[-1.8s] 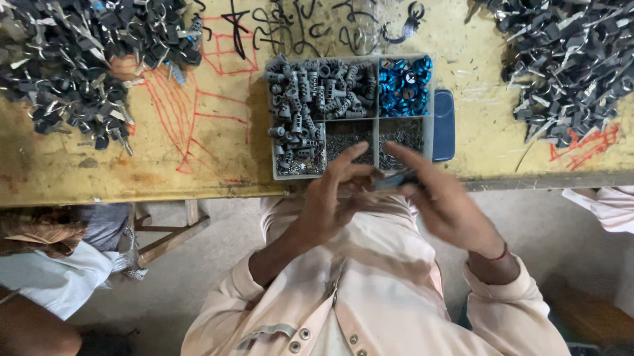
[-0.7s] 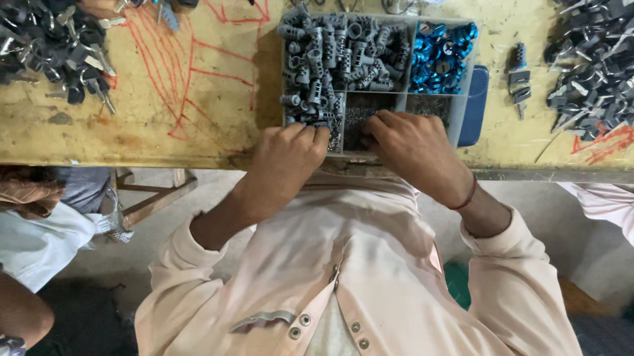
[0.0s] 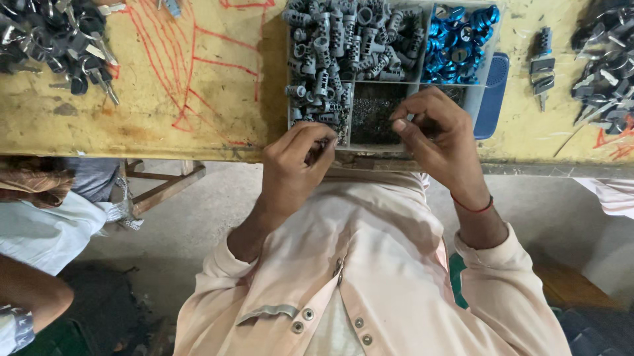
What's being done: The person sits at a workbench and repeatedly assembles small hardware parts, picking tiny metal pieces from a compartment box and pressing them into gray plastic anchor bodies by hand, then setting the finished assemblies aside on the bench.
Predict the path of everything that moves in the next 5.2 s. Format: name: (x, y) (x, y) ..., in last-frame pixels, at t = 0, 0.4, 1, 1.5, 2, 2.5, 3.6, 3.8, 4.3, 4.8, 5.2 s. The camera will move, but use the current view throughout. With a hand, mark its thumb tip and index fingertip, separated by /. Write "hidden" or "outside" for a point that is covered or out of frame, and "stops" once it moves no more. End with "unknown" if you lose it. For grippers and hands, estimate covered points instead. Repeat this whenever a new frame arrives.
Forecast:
left hand: (332, 143)/(328, 135) (367, 135)/(369, 123) (376, 145)/(383, 131) (373, 137)/(375, 125) (355, 120)/(360, 105) (347, 104)/(344, 103) (382, 130)/(384, 116) (382, 132)/(385, 118) (378, 138)/(383, 125) (377, 138)/(379, 130) (372, 139)/(374, 129)
right hand: (396, 122)/(399, 118) (402, 124)/(396, 127) (391, 134)/(387, 140) (393, 132)/(381, 138) (398, 125)/(402, 117) (394, 127)/(400, 119) (406, 122)/(398, 127) (401, 124)/(392, 127) (395, 129)/(381, 131) (394, 129)/(396, 117) (387, 132)/(388, 120)

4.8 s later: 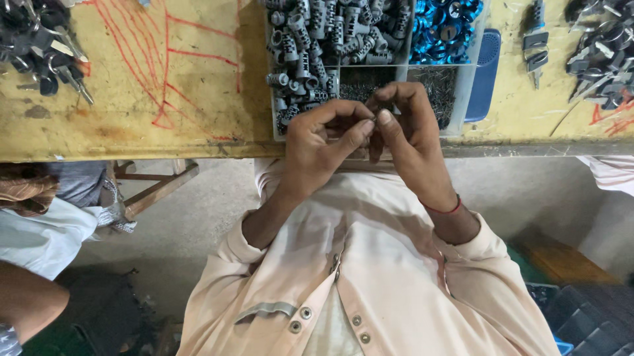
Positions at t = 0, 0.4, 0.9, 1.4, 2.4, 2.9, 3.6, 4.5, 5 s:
blue keypad mobile phone: (482, 76) (482, 76) (482, 76) (518, 79) (489, 78) stops
left hand: (368, 125)/(369, 118) (363, 128)/(364, 117) (365, 147)/(365, 141) (361, 144)/(362, 139) (348, 145)/(349, 140) (350, 142)/(351, 137) (348, 143)/(349, 137) (345, 147)/(346, 141) (360, 142)/(360, 135)
right hand: (385, 116)/(385, 102) (378, 119)/(379, 106) (490, 100)/(523, 60) (537, 95)/(527, 60) (484, 108)/(498, 67) (485, 105)/(499, 63) (477, 112)/(495, 67) (480, 108)/(493, 63) (489, 95)/(501, 63)

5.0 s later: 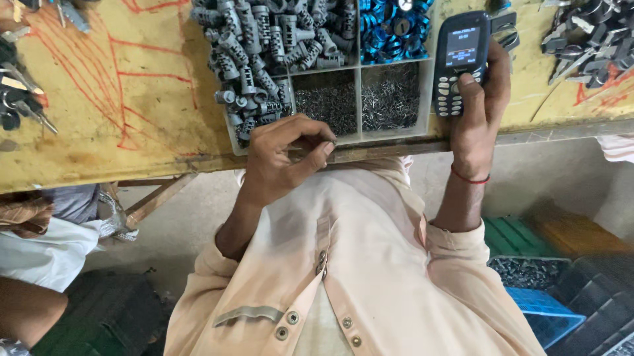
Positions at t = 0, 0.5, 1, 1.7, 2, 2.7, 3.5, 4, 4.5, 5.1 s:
blue keypad mobile phone: (461, 63) (461, 62) (452, 68) (432, 77) stops
gray slotted lock cylinder: hidden hidden hidden hidden hidden hidden hidden hidden (340, 41) (356, 142)
left hand: (329, 145)/(328, 138) (329, 142)/(328, 136) (330, 154)/(329, 147) (334, 167)/(335, 156) (330, 137)/(331, 130) (345, 143)/(348, 133) (344, 159)/(346, 148) (339, 169)/(342, 156) (338, 163)/(342, 159) (333, 155)/(336, 150)
right hand: (466, 81)/(477, 45) (475, 74)/(478, 42) (444, 90)/(462, 58) (360, 157)/(355, 119) (394, 109)/(401, 100) (363, 145)/(373, 137) (365, 158)/(367, 149) (359, 162)/(352, 159) (355, 41)/(355, 26) (367, 148)/(348, 128)

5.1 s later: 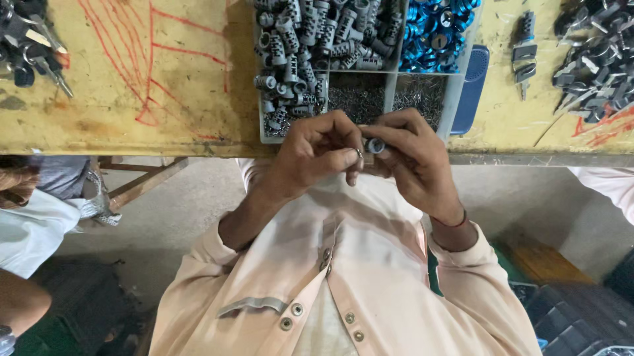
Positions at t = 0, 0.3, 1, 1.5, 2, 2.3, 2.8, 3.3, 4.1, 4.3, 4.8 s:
pair of black-headed keys: (524, 62) (524, 62) (524, 62) (524, 62) (524, 62) (524, 62) (524, 62) (524, 62) (400, 140) (366, 131) (325, 68)
gray slotted lock cylinder: (527, 25) (527, 25) (527, 25) (527, 25) (527, 25) (527, 25) (527, 25) (527, 25) (397, 111) (334, 97) (152, 57)
gray slotted lock cylinder: (374, 145) (367, 152) (361, 156) (364, 149) (377, 146) (380, 149) (374, 154) (367, 159) (364, 159) stops
shiny blue lock cap: hidden hidden hidden hidden (392, 142) (389, 153) (373, 160) (377, 162) (369, 150) (370, 152) (371, 159)
left hand: (353, 154)/(356, 150) (348, 158)/(349, 153) (359, 165)/(351, 161) (365, 159)/(364, 140) (361, 163)/(373, 151) (368, 167)/(372, 158) (363, 176)/(380, 157) (374, 168)/(381, 150) (356, 154)/(366, 136) (362, 159)/(363, 135) (365, 169)/(370, 146)
right hand: (383, 153)/(369, 131) (368, 160)/(370, 138) (385, 157)/(376, 153) (406, 125)/(401, 115) (404, 154)/(392, 133) (401, 158)/(393, 145) (388, 163)/(392, 125) (521, 86)/(559, 60) (387, 141)/(416, 137) (357, 174)/(370, 150) (424, 116)/(440, 110)

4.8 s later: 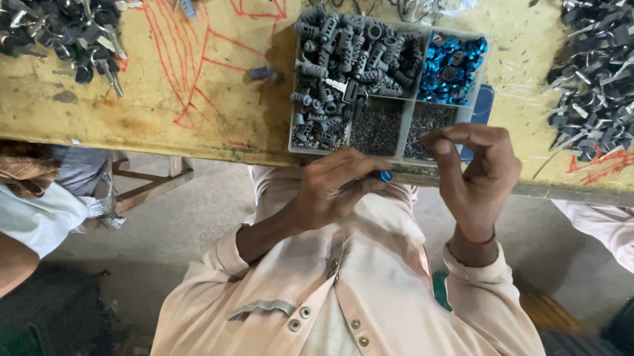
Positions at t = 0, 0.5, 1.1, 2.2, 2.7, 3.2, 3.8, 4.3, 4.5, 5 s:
pair of black-headed keys: (351, 92) (352, 92) (410, 117) (426, 202) hidden hidden hidden hidden hidden hidden
gray slotted lock cylinder: (262, 73) (262, 73) (262, 73) (262, 73) (225, 63) (193, 55) (294, 74) (394, 93) stops
gray slotted lock cylinder: (376, 175) (344, 176) (249, 135) hidden hidden hidden hidden hidden hidden hidden
shiny blue lock cap: (385, 176) (353, 176) (260, 131) hidden hidden hidden hidden hidden hidden hidden
left hand: (378, 186)/(386, 163) (348, 184)/(350, 164) (260, 137)/(256, 121) (360, 194)/(364, 170) (219, 26)/outside (208, 44)/(195, 46) (411, 82)/(400, 63) (317, 156)/(317, 146) (321, 141)/(329, 131) (314, 140)/(314, 137)
right hand: (436, 141)/(451, 136) (361, 115)/(367, 102) (454, 116)/(455, 116) (430, 182)/(404, 125) unknown

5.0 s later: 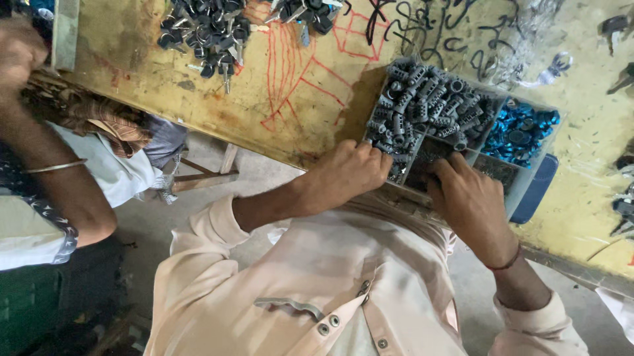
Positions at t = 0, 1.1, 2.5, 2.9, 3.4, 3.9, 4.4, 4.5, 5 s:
gray slotted lock cylinder: (459, 141) (459, 141) (459, 141) (459, 141) (459, 141) (462, 161) (443, 204) (439, 201) (441, 195)
left hand: (369, 168)/(370, 166) (425, 196)/(435, 186) (436, 206)/(438, 199) (427, 203)/(432, 199) (417, 217)/(422, 212) (419, 205)/(425, 204) (427, 214)/(420, 212) (427, 214)/(419, 212) (428, 213)/(426, 201)
right hand: (428, 184)/(435, 175) (444, 196)/(436, 198) (467, 205)/(473, 199) (439, 214)/(442, 208) (428, 226)/(430, 218) (451, 178)/(466, 163) (443, 212)/(442, 193) (444, 212)/(440, 193) (438, 214)/(442, 188)

